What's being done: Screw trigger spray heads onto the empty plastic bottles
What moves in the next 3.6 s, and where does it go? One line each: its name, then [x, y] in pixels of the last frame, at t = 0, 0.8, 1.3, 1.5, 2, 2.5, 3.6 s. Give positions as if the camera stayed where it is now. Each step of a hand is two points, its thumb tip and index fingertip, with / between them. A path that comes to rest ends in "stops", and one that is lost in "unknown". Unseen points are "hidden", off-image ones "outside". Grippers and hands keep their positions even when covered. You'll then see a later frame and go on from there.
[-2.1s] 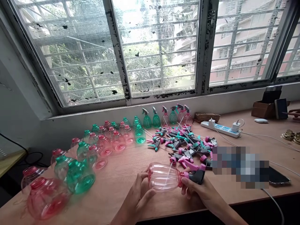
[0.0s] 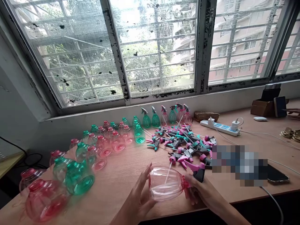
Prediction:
pink and grey trigger spray head: [196, 174] [194, 179] [194, 180] [196, 174] [193, 178] [194, 186] [196, 186]
left hand: [155, 198]/[149, 167] [156, 202]/[147, 165] [155, 202]/[145, 164] [157, 199]/[149, 166] [158, 201]/[148, 166] [157, 205]/[143, 164] [159, 208]/[156, 172]
right hand: [183, 175]/[186, 190] [181, 182]/[182, 188] [181, 183]/[182, 184] [182, 176]/[185, 188] [179, 181]/[184, 191] [182, 188]/[180, 178] [176, 208]/[168, 183]

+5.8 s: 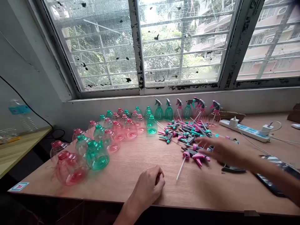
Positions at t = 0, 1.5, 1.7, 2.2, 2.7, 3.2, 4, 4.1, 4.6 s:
green translucent bottle: [97, 156] [97, 156] [100, 154] [148, 163] [165, 159] [164, 161] [169, 166] [171, 168] [172, 169]
pink and grey trigger spray head: [190, 153] [190, 153] [190, 153] [190, 153] [187, 153] [187, 168] [229, 157] [229, 158] [204, 171]
left hand: [160, 175]/[163, 181] [99, 146]/[89, 147] [103, 145]/[87, 146] [146, 161]/[141, 154] [164, 169]/[158, 156] [163, 171]/[157, 154] [167, 180]/[163, 158] [168, 182]/[165, 159] [166, 184]/[163, 156]
right hand: [198, 149]/[198, 140] [186, 177]/[182, 178] [186, 178]/[183, 177] [188, 173]/[183, 167] [189, 168]/[183, 155] [185, 174]/[180, 160] [221, 155]/[236, 148] [220, 155]/[234, 148] [195, 170]/[198, 157]

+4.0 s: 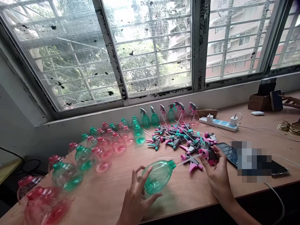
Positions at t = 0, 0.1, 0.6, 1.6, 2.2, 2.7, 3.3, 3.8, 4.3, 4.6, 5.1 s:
green translucent bottle: [158, 176] [160, 179] [162, 179] [162, 184] [164, 179] [164, 179] [164, 180] stops
pink and grey trigger spray head: [210, 154] [210, 155] [191, 173] [191, 181] [192, 180] stops
left hand: [158, 192]/[152, 169] [160, 194]/[154, 170] [159, 196]/[152, 168] [159, 196]/[150, 167] [154, 193]/[147, 165] [156, 195]/[144, 165] [159, 198]/[150, 167] [159, 200]/[147, 166] [158, 198]/[148, 166] [157, 196]/[145, 165] [158, 201]/[145, 166]
right hand: [202, 154]/[214, 145] [202, 154]/[212, 145] [183, 175]/[183, 161] [180, 185]/[181, 177] [181, 184]/[182, 176] [182, 181]/[182, 172] [182, 180]/[183, 174] [182, 182]/[183, 174] stops

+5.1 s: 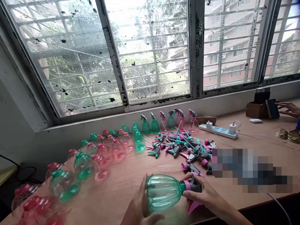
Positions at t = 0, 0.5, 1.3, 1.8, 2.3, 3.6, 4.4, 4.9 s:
left hand: [159, 213]/[146, 174] [160, 213]/[146, 173] [155, 204]/[145, 173] [159, 209]/[146, 173] [157, 208]/[145, 174] [157, 209]/[147, 174] [156, 213]/[145, 173] [160, 212]/[148, 173]

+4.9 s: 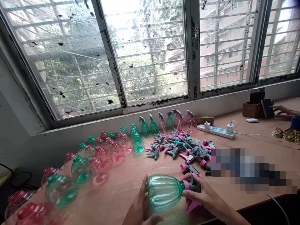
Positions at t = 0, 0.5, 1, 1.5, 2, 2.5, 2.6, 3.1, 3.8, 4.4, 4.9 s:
left hand: [160, 216]/[147, 175] [158, 216]/[150, 179] [159, 217]/[144, 176] [159, 217]/[145, 175] [160, 218]/[145, 175] [159, 218]/[144, 175] [158, 219]/[146, 177] [160, 218]/[144, 175] [157, 220]/[147, 177] [159, 221]/[146, 177] [159, 223]/[147, 177]

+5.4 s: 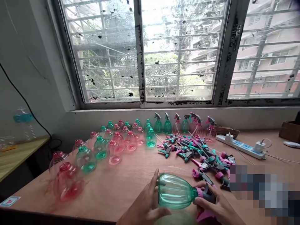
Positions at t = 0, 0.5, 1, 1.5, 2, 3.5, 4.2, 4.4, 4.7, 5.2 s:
left hand: [171, 215]/[159, 169] [169, 216]/[159, 169] [168, 210]/[160, 170] [166, 209]/[159, 170] [165, 206]/[160, 169] [166, 203]/[161, 170] [167, 208]/[159, 170] [164, 201]/[160, 170] [167, 209]/[158, 169] [165, 205]/[159, 171]
right hand: [194, 196]/[194, 191] [195, 192]/[195, 201] [195, 193]/[194, 189] [195, 193]/[194, 187] [195, 194]/[194, 188] [197, 191]/[196, 189] [198, 191]/[197, 187] stops

